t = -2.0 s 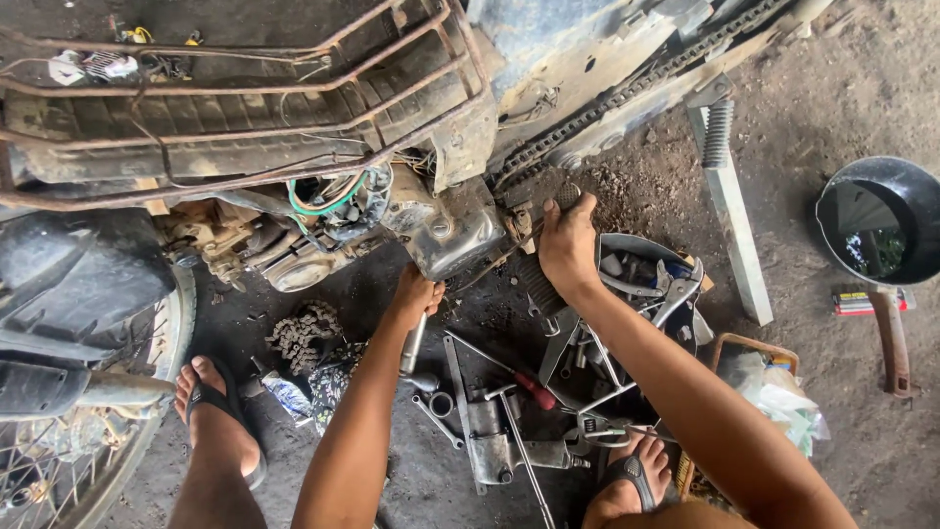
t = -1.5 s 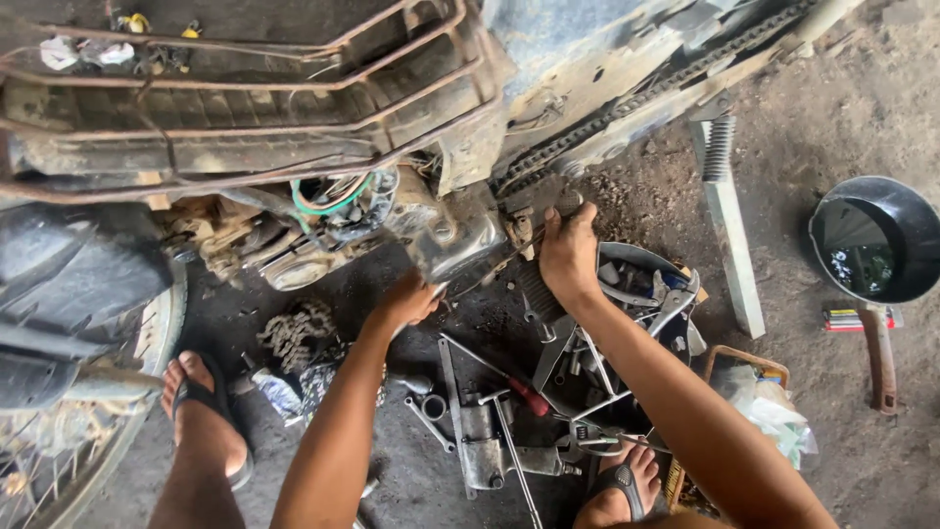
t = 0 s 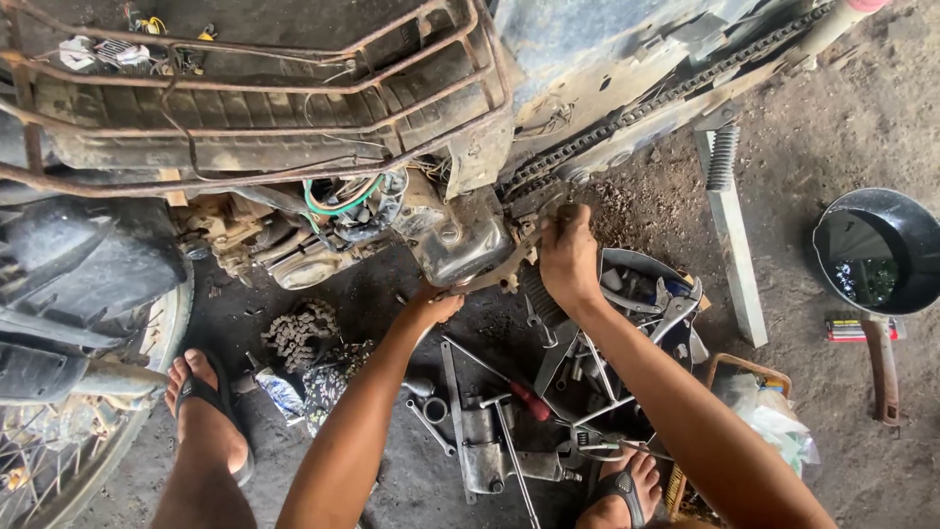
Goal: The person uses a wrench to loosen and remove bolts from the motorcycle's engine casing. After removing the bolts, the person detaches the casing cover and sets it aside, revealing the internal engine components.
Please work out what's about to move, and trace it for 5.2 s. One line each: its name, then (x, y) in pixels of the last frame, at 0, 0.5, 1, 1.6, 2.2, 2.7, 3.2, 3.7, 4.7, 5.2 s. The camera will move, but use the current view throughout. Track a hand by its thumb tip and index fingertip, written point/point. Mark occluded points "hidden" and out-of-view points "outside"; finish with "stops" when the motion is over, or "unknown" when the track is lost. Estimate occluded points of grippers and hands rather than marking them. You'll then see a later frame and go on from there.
bent metal gear shift lever: (492, 275) (461, 304) (484, 364) (476, 376) stops
slim T-handle socket wrench with short crossbar: (517, 461) (517, 461) (517, 461) (502, 497) (471, 378) (467, 378) (454, 359) (445, 357) (449, 363) (458, 351)
silver metal hammer with tubular handle: (420, 338) (420, 338) (397, 450) outside stops
left hand: (464, 290)/(464, 288) (451, 326)/(441, 341) (412, 490)/(407, 499) (425, 463)/(424, 443) (416, 338)/(448, 350) (444, 315)/(460, 319) (442, 307)/(453, 322) (434, 307)/(448, 319) (432, 299)/(452, 315) (428, 300)/(447, 317)
right hand: (556, 216)/(565, 213) (477, 357)/(481, 337) (505, 329)/(504, 319) (509, 456)/(509, 452) (502, 450)/(515, 406) (470, 459)/(479, 416) (461, 442)/(461, 419) (458, 441)/(465, 444) (457, 475)/(469, 424) (471, 435)/(468, 412)

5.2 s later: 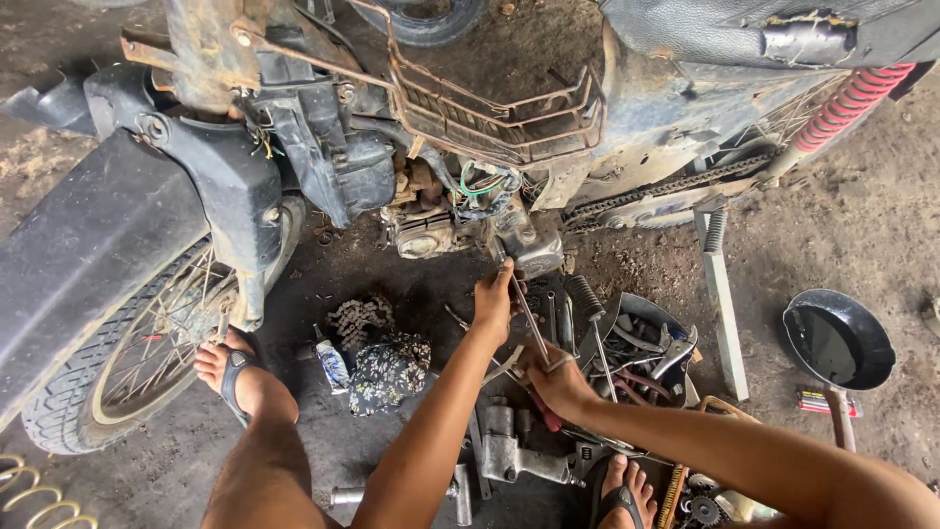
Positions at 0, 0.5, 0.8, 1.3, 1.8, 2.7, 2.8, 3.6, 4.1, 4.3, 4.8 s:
left hand: (510, 261)/(519, 278) (514, 263)/(527, 279) (519, 264)/(532, 284) (518, 266)/(530, 286) (512, 263)/(526, 282) (516, 265)/(518, 279) (514, 264)/(519, 277) (520, 273)/(516, 282) (515, 274)/(526, 279) (527, 280)/(527, 287) (521, 274)/(530, 288)
right hand: (528, 368)/(523, 358) (529, 383)/(552, 389) (541, 384)/(543, 390) (556, 382)/(553, 345) (540, 378)/(559, 370) (533, 357)/(536, 374) (533, 356)/(530, 371) (527, 338)/(534, 340) (527, 337)/(536, 347) (530, 333)/(534, 343) (528, 339)/(533, 340)

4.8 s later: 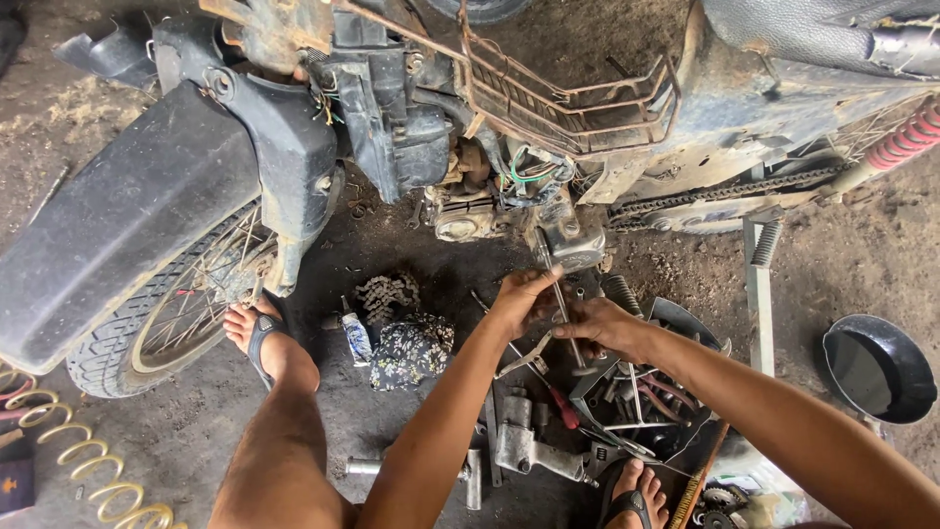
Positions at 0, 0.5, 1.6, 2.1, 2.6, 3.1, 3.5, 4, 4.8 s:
slim T-handle socket wrench with short crossbar: (561, 306) (563, 304) (589, 318) (512, 383) (488, 419) stops
T-handle socket wrench with long crossbar: (634, 391) (634, 391) (634, 391) (634, 391) (627, 361) (636, 338) (608, 311) (589, 293) (597, 290)
left hand: (555, 265)/(560, 281) (556, 265)/(567, 270) (525, 289)/(526, 295) (522, 340)/(511, 351) (550, 340)/(541, 336) (559, 332)/(549, 381) (530, 249)/(552, 257) (563, 236)/(554, 213) (719, 364)/(713, 375)
right hand: (555, 332)/(558, 333) (554, 332)/(554, 337) (575, 370)/(594, 377) (616, 385)/(620, 371) (613, 400)/(624, 403) (602, 348)/(621, 322) (629, 341)/(626, 306) (594, 357)/(589, 343) (568, 375)/(567, 377)

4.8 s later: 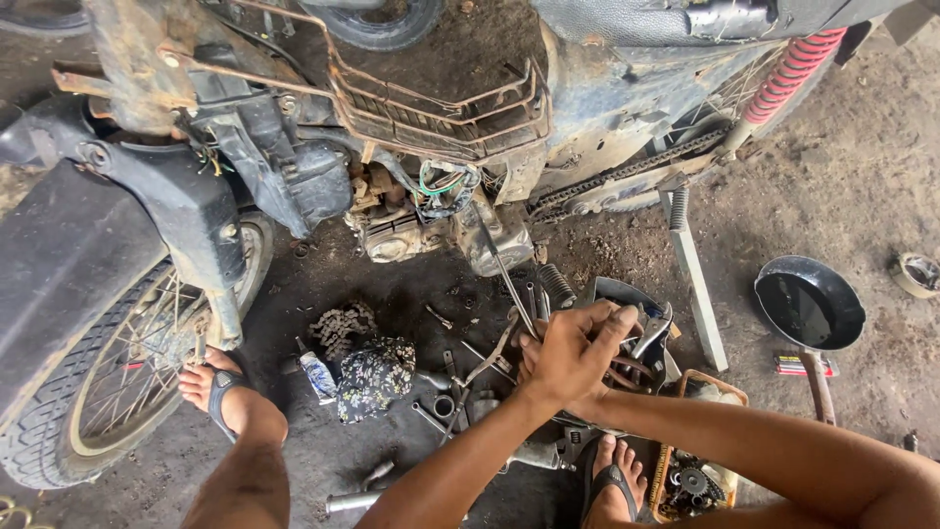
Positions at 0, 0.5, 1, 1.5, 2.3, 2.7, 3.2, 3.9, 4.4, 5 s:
T-handle socket wrench with long crossbar: (507, 279) (511, 287) (513, 311) (512, 314) (509, 299) (507, 296) (504, 296) (533, 288) (555, 281) (556, 284)
left hand: (634, 320)/(636, 332) (495, 261)/(490, 262) (496, 253)/(502, 259) (493, 250)/(495, 264) (483, 237)/(508, 241) (489, 235)/(489, 239) (482, 235)/(468, 217) (477, 198)/(463, 210) (472, 202)/(469, 211) (471, 212)/(485, 213)
right hand: (517, 367)/(519, 369) (540, 394)/(545, 311) (535, 346)/(507, 383) (534, 355)/(545, 367) (516, 330)/(521, 340) (509, 322)/(517, 333) (513, 322)/(518, 330) (536, 321)/(553, 331) (557, 308)/(572, 321) (556, 308)/(570, 326)

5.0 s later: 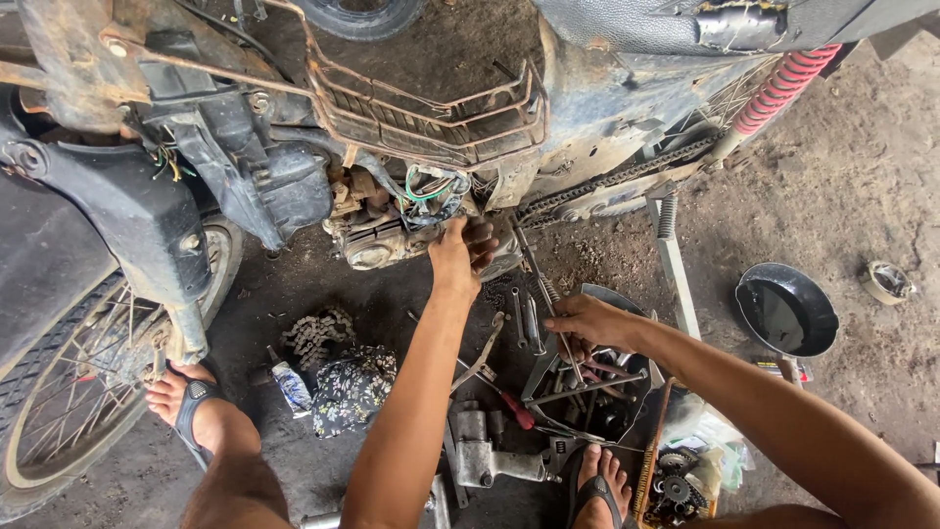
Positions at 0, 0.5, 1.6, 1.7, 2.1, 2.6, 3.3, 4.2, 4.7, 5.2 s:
T-handle socket wrench with long crossbar: (549, 301) (550, 307) (546, 292) (545, 292) (555, 293) (556, 304) (553, 307) (554, 303) (552, 305) (560, 351)
left hand: (459, 219)/(474, 220) (447, 334)/(418, 333) (591, 379)/(576, 384) (589, 363)/(583, 366) (614, 362)/(641, 399) (537, 286)/(538, 291) (544, 281)/(552, 275) (536, 265)/(518, 253) (549, 253)/(513, 217) (529, 278)/(521, 270)
right hand: (547, 321)/(560, 339) (548, 317)/(557, 336) (586, 371)/(589, 367) (578, 365)/(595, 369) (564, 333)/(574, 333) (557, 328)/(567, 337) (550, 329)/(559, 342) (552, 324)/(566, 338) (550, 319)/(560, 334) (575, 392)/(583, 396)

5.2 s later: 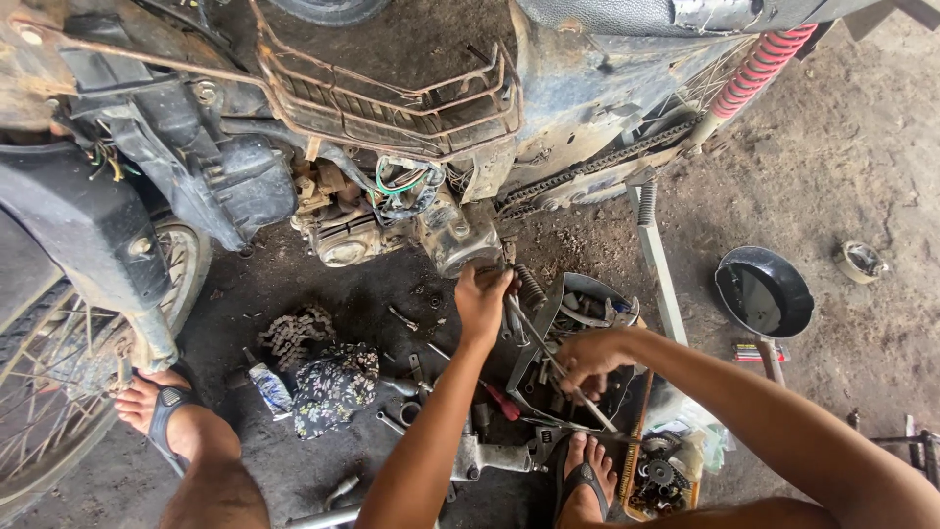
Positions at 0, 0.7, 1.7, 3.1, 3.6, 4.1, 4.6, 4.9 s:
grey metal engine side cover: (460, 238) (460, 238) (447, 235) (450, 230) (450, 229) (448, 232) (444, 222) (442, 223)
T-handle socket wrench with long crossbar: (540, 344) (582, 383) stops
left hand: (507, 272)/(499, 264) (421, 269)/(429, 277) (451, 248)/(459, 255) (453, 249)/(452, 268) (455, 249)/(445, 269) (450, 253)/(464, 264) (443, 244)/(460, 256) (441, 247)/(457, 257)
right hand: (557, 385)/(565, 388) (571, 277)/(590, 286) (483, 252)/(509, 275) (493, 247)/(508, 263) (496, 249)/(504, 261) (490, 260)/(499, 266) stops

